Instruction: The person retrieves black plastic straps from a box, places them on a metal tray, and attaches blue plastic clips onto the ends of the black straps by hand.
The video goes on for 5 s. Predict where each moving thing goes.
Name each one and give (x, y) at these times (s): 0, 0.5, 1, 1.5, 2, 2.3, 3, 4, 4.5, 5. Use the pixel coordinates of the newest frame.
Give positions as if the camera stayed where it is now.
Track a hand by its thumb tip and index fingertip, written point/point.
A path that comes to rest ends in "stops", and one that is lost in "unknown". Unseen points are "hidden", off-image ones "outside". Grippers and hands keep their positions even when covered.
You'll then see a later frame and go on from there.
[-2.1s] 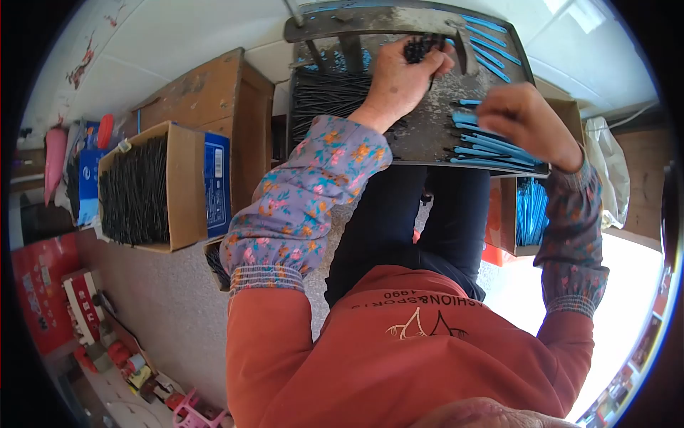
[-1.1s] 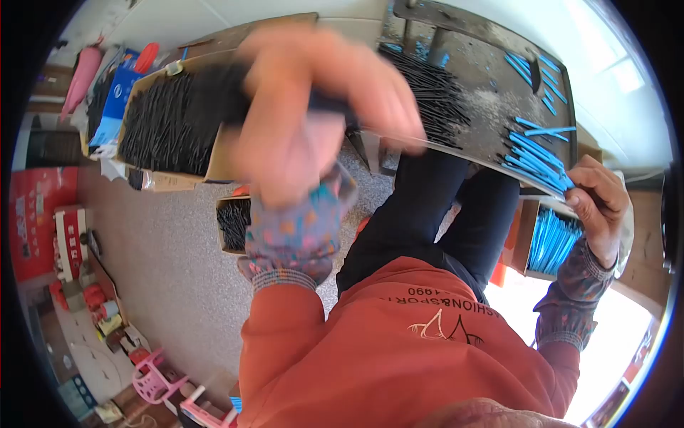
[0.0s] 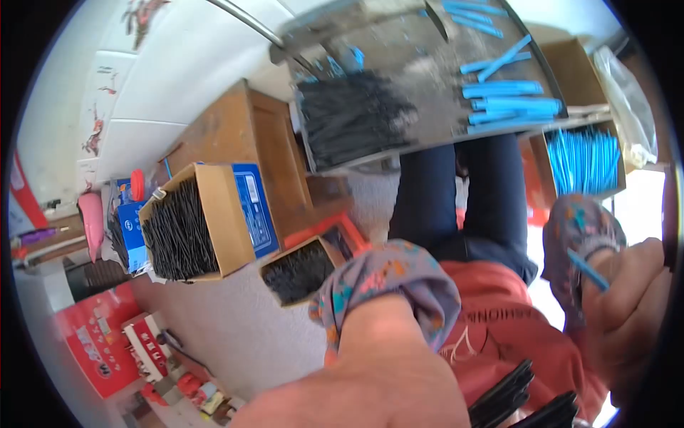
bundle of black plastic straps: (518, 404) (448, 418) (452, 419) (379, 405) (199, 302) (336, 64) (386, 39) (388, 38) (415, 63) (409, 59)
blue plastic clip: (589, 271) (595, 304) (608, 307) (596, 290) hidden (616, 134) (430, 23) hidden hidden hidden
blue plastic clip: (468, 18) (468, 18) (468, 18) (468, 18) (468, 18) (468, 18) (468, 18) (438, 0) (476, 46) (475, 57)
left hand: outside outside outside outside (264, 321)/(261, 342) (371, 42)/(393, 43) (416, 32)/(425, 33) (423, 29)/(430, 25) (437, 66)/(442, 62) (413, 81)/(426, 69)

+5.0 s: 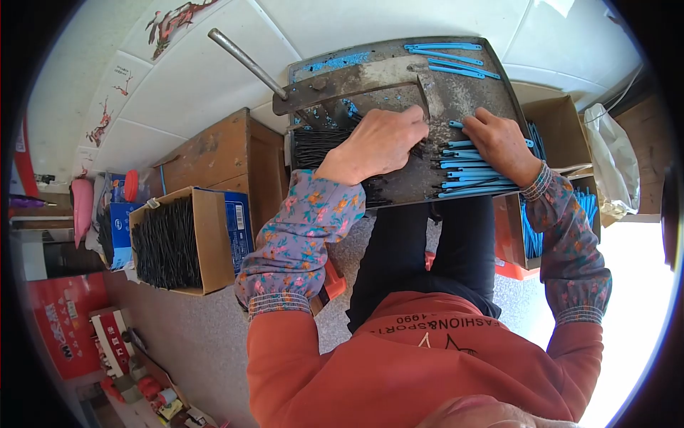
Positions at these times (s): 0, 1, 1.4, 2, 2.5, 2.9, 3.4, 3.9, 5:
bundle of black plastic straps: (395, 129) (384, 123) (387, 100) stops
blue plastic clip: (458, 125) (462, 117) (441, 100) (415, 89) (449, 100) (473, 131) hidden hidden hidden
blue plastic clip: hidden hidden (455, 70) (455, 70) (455, 70) (434, 55) (460, 122) (435, 98) hidden
blue plastic clip: hidden hidden hidden hidden hidden hidden (459, 60) (459, 60) (446, 92)
left hand: (397, 144)/(410, 135) (401, 119)/(402, 108) (405, 97)/(410, 89) (408, 99)/(413, 98) stops
right hand: (470, 132)/(475, 128) (476, 125)/(474, 120) (444, 107)/(438, 106) (440, 95)/(438, 93) (459, 107)/(458, 108) (435, 74)/(432, 65) (469, 108)/(464, 105) (451, 106)/(450, 105) (454, 103)/(453, 99)

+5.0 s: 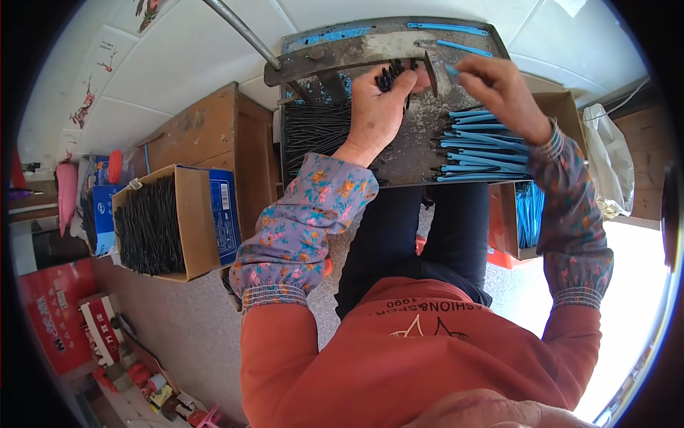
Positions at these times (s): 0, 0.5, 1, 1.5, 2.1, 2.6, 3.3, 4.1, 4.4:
blue plastic clip: (453, 72) (423, 67) (444, 74) (441, 104) (136, 125) (160, 138) stops
blue plastic clip: (464, 48) (464, 48) (464, 48) (464, 48) hidden hidden (427, 67) (471, 102) (479, 95)
blue plastic clip: (448, 27) (448, 27) (448, 27) (448, 27) (448, 27) (448, 27) (448, 27) (448, 27) (432, 30)
right hand: (461, 84)/(460, 80) (449, 81)/(448, 85) (454, 86)/(456, 87) (459, 114)/(458, 103) (263, 160)/(249, 158) (446, 38)/(443, 33) (450, 79)/(448, 81) (469, 90)/(467, 86) (444, 39)/(443, 29)

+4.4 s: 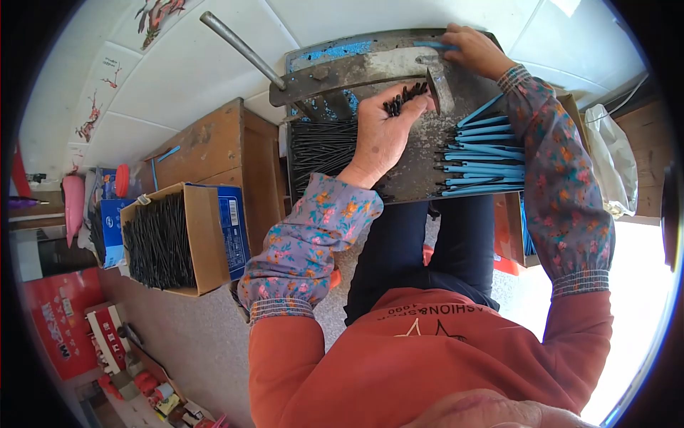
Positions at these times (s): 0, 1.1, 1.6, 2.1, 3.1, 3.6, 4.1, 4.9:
bunch of assembled blue and black straps: (483, 157) (483, 157) (483, 157) (483, 157) (501, 142) (583, 110) (492, 133) (541, 146)
blue plastic clip: (433, 45) (463, 114) hidden hidden hidden hidden hidden hidden
blue plastic clip: hidden (458, 74) (445, 85) (455, 80) hidden hidden hidden hidden
left hand: (425, 103)/(429, 98) (416, 95)/(421, 92) (415, 94)/(420, 92) (415, 89)/(422, 89) (416, 95)/(423, 94) (414, 101)/(418, 95) (425, 112)/(438, 111) (428, 105)/(434, 96)
right hand: (445, 50)/(443, 41) (466, 98)/(463, 92) (458, 99)/(459, 95) (461, 85)/(461, 82) (486, 142)/(472, 100) (569, 103)/(569, 97) (492, 120)/(501, 114) (524, 225)/(557, 201)

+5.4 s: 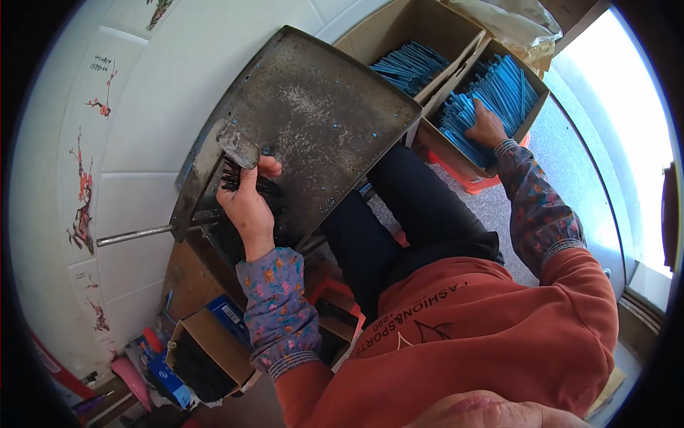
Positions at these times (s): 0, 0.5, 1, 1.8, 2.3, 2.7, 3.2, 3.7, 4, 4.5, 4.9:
bundle of black plastic straps: (233, 177) (234, 172) (234, 173) (231, 173) (230, 170) (229, 166) (231, 169) (230, 163) (232, 161) (231, 167) (229, 172)
bunch of blue plastic clips: (470, 116) (484, 100) (262, 67) (225, 119) stops
blue plastic clip: hidden hidden hidden hidden (218, 170) (218, 169) (294, 178) stops
blue plastic clip: hidden hidden hidden hidden hidden hidden hidden (250, 137) (229, 155) (290, 128) (352, 159)
left hand: (250, 158)/(254, 146) (250, 160)/(255, 149) (244, 159)/(251, 154) (242, 163)/(244, 153) (239, 160)/(240, 151) (240, 159)/(243, 153) (242, 160)/(247, 154) (242, 159)/(245, 153) (245, 157)/(247, 152) (241, 158)/(243, 151) (240, 159)/(240, 150)
right hand: (468, 130)/(474, 97) (482, 117)/(491, 92) (318, 73)/(258, 55) (301, 106)/(285, 106) (262, 142)/(262, 145) (254, 137)/(257, 132) (297, 113)/(289, 114) (266, 136)/(262, 134) (254, 138)/(256, 139) (279, 126)/(280, 127) (267, 125)/(262, 124)

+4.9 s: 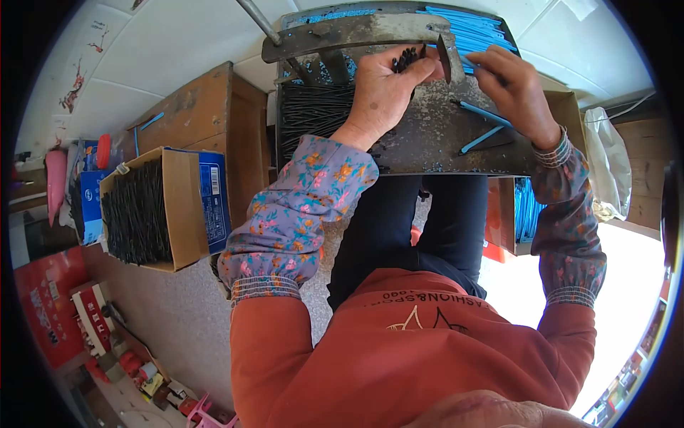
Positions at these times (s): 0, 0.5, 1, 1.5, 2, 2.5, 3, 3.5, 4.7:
blue plastic clip: (470, 62) (434, 53) (479, 70) (479, 145) stops
blue plastic clip: hidden hidden hidden (475, 73) (462, 63) (491, 125) stops
blue plastic clip: hidden hidden hidden hidden (463, 91) (463, 91) (463, 91) (437, 52) (488, 110)
left hand: (433, 64)/(437, 59) (436, 66)/(437, 64) (442, 68)/(441, 72) (433, 67)/(438, 65) (428, 67)/(434, 61) (431, 68)/(437, 63) (436, 67)/(438, 59) (433, 65)/(435, 66) (428, 61)/(431, 71)
right hand: (475, 71)/(471, 65) (462, 70)/(457, 72) (492, 81)/(487, 75) (487, 85)/(482, 73) (464, 74)/(459, 77) (483, 103)/(481, 99) (476, 87)/(470, 81) (460, 68)/(456, 63) (480, 77)/(479, 77)

